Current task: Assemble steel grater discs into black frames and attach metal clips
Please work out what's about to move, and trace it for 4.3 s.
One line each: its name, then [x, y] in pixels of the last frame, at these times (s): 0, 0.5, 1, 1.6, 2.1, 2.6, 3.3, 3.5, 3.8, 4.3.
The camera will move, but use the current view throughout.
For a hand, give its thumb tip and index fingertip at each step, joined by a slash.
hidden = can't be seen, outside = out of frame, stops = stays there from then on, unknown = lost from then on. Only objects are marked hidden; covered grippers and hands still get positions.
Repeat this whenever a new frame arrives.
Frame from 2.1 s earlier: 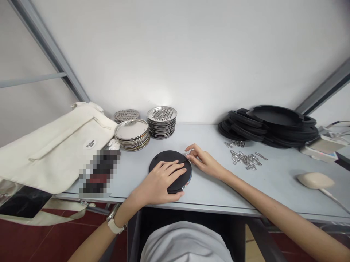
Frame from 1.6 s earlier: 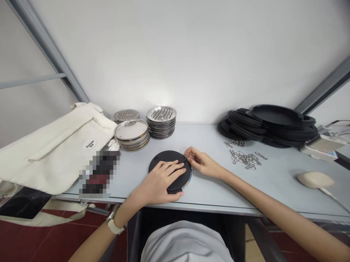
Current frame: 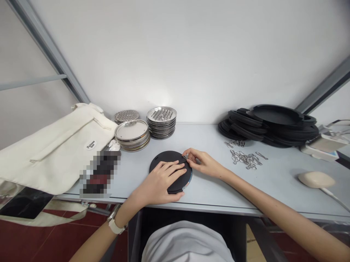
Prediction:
right hand: [188, 161]/[183, 157] [189, 159]/[184, 154] [188, 156]/[187, 158] [189, 158]/[182, 150] [189, 159]/[182, 156] stops

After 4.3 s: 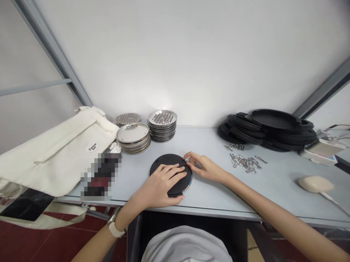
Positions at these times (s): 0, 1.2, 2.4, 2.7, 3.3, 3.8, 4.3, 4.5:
black round frame with perforated steel disc: [171, 175] [169, 175] [183, 151] [193, 147] [216, 140] [201, 137] [197, 137] [197, 137]
small metal clip: [186, 160] hidden hidden hidden [220, 167] [217, 167] [217, 167] hidden
left hand: [182, 197]/[189, 175] [178, 209]/[187, 180] [184, 154]/[192, 151] [195, 143]/[199, 139] [187, 151]/[190, 153] [189, 157]/[188, 159] stops
right hand: [189, 165]/[184, 160] [188, 164]/[181, 163] [192, 168]/[186, 157] [198, 156]/[204, 158] [223, 142]/[229, 150] [210, 137]/[211, 144] [211, 142]/[210, 138] [196, 157]/[191, 150]

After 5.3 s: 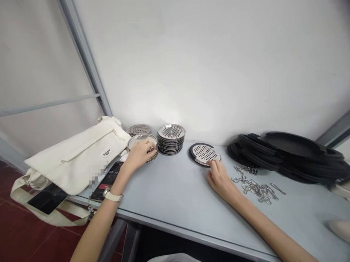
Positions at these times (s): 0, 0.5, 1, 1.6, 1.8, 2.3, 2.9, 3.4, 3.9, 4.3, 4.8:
plain steel round tray: [142, 143] [142, 143] [176, 167] [193, 197] [193, 197] [193, 197] [191, 195] stops
flat toothed steel grater disc: [140, 130] [140, 130] [140, 130] [140, 130] [141, 129] [154, 127] [194, 195] [195, 196] [196, 194] stops
left hand: [156, 150]/[155, 150] [150, 145]/[149, 149] [174, 180]/[177, 180] [174, 173]/[175, 168] [145, 135]/[145, 133] [151, 129]/[153, 127] [190, 210]/[196, 204] [191, 215]/[197, 208] [194, 228]/[200, 211] [188, 216]/[194, 208] [193, 208]/[198, 197]
right hand: [212, 171]/[205, 166] [208, 174]/[202, 168] [210, 173]/[204, 166] [211, 172]/[205, 167] [210, 172]/[204, 168] [211, 171]/[204, 168] [202, 175]/[200, 178] stops

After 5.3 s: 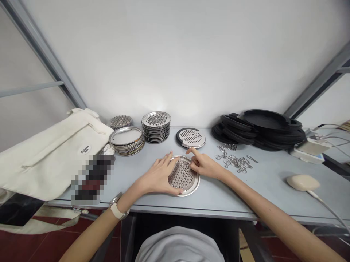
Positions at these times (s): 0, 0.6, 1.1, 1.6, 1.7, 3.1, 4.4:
plain steel round tray: [180, 176] [179, 175] [178, 174] [178, 175] [178, 175] [178, 175] [174, 168]
flat toothed steel grater disc: [180, 175] [179, 174] [178, 173] [178, 173] [178, 173] [178, 174] [175, 167]
left hand: [181, 194]/[181, 158] [177, 194]/[179, 157] [177, 193]/[180, 157] [178, 190]/[182, 160] [178, 190]/[183, 159] [180, 186]/[179, 159] [156, 124]/[158, 127]
right hand: [191, 165]/[186, 156] [190, 193]/[179, 153] [188, 191]/[176, 153] [186, 190]/[175, 157] [186, 189]/[175, 156] [192, 201]/[176, 175] [186, 184]/[176, 164]

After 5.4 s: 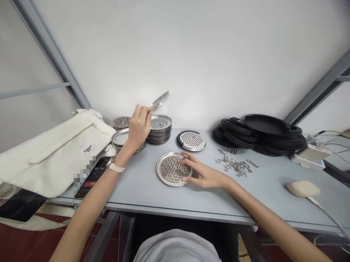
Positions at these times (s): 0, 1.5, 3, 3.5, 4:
perforated steel lid: [158, 103] [175, 162] [174, 165] [175, 166] [173, 162]
left hand: [150, 113]/[153, 114] [159, 168]/[159, 157] [169, 180]/[164, 163] [167, 181]/[165, 162] [166, 179]/[168, 165]
right hand: [185, 180]/[178, 163] [184, 179]/[181, 152] [183, 184]/[180, 152] [187, 185]/[181, 151] [187, 172]/[179, 161]

